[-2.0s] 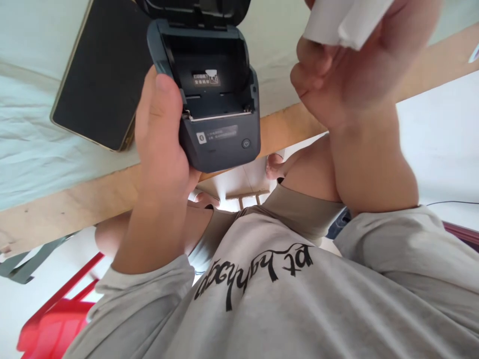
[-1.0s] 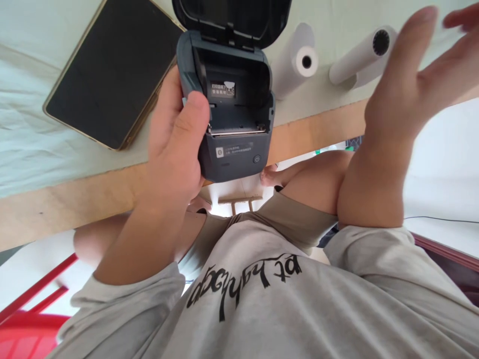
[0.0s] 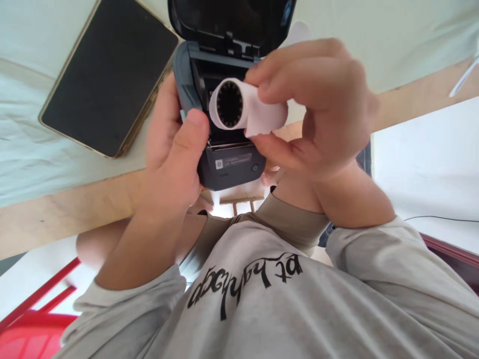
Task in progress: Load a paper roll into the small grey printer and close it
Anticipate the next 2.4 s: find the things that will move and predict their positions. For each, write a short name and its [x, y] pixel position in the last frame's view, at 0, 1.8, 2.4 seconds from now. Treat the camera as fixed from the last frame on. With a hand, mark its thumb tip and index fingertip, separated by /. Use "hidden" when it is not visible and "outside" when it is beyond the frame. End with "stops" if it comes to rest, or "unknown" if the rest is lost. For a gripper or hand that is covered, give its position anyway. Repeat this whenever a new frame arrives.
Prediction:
white paper roll with wide ribbed core: [249, 107] [245, 166] [240, 170]
left hand: [190, 114]/[217, 79] [238, 167]/[190, 56] [186, 112]/[199, 65]
right hand: [263, 120]/[238, 98] [273, 116]/[253, 88] [272, 135]/[242, 83]

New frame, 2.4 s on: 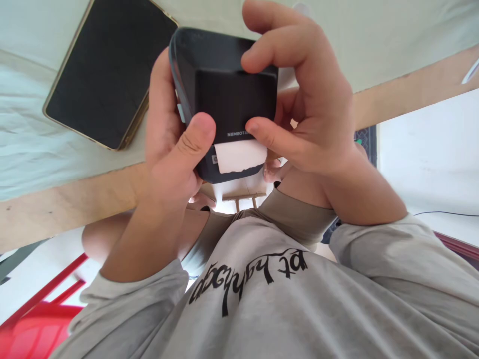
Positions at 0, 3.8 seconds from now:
white paper roll with wide ribbed core: [240, 156] [424, 36]
left hand: [184, 94]/[198, 47] [182, 111]/[184, 18]
right hand: [272, 115]/[241, 66] [415, 31]/[397, 26]

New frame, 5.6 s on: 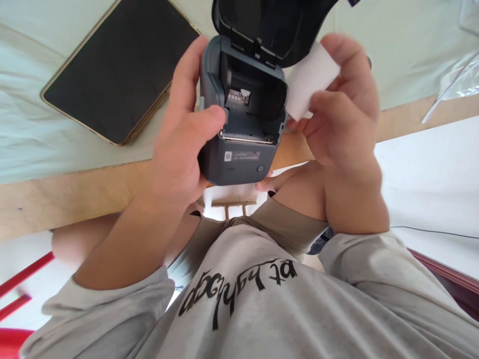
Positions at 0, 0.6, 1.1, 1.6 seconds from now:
small grey printer with black lid: [241, 113] [247, 113] [251, 110] [237, 126]
white paper roll with small black core: [309, 80] [310, 110] [346, 86] [262, 103]
left hand: [212, 120]/[214, 42] [220, 117]/[225, 41] [223, 118]/[222, 35] [218, 133]/[215, 44]
right hand: [313, 100]/[306, 58] [314, 103]/[299, 81] [315, 100]/[327, 40] [282, 121]/[274, 119]

